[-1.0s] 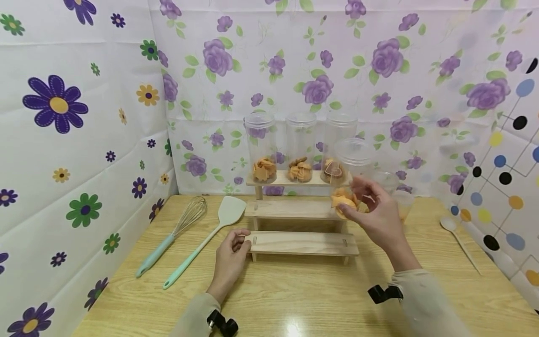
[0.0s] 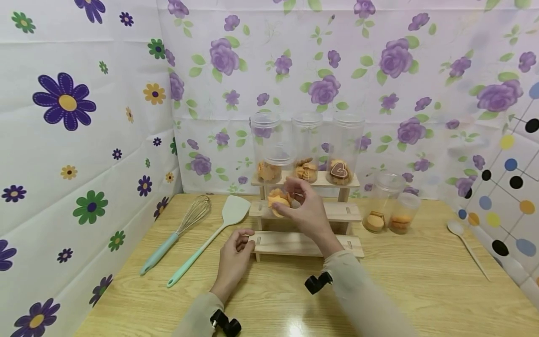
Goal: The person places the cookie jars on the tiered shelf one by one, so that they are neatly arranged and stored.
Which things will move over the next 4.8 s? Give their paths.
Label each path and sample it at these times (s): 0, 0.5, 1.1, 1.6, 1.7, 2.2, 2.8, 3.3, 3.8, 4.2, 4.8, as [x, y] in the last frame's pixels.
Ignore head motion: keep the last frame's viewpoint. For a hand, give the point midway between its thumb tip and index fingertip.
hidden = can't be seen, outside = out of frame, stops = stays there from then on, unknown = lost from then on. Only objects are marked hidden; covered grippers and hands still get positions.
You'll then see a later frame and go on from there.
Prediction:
clear jar with flower-shaped cookies: [279, 182] [266, 184] stops
right hand: [276, 191] [263, 193] [261, 192] [272, 191] [276, 191] [308, 182] [383, 170] [419, 174] [418, 190] [408, 201] [399, 211]

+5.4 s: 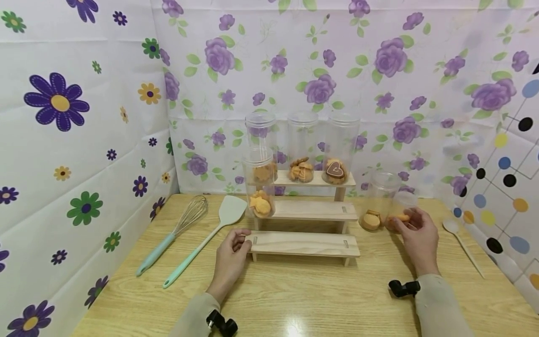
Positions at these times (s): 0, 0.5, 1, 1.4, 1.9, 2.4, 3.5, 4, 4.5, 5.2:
small frosted cookie jar: [400, 212] [412, 206] [427, 192] [431, 173] [379, 178] [315, 185] [300, 193] stops
right hand: [394, 211] [402, 208] [416, 192] [415, 179] [368, 183] [310, 189] [296, 195] [320, 181] [362, 168] [390, 175]

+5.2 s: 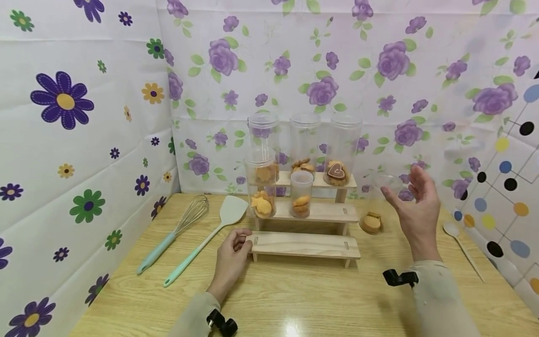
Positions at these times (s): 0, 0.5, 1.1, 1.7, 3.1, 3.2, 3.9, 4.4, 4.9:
clear jar with round cookies: [378, 203] [378, 203] [378, 203] [380, 203] [384, 172] [379, 172] [350, 182] [346, 185] [344, 185]
right hand: [392, 177] [382, 194] [372, 206] [373, 208] [372, 182] [367, 183] [344, 188] [339, 191] [338, 190]

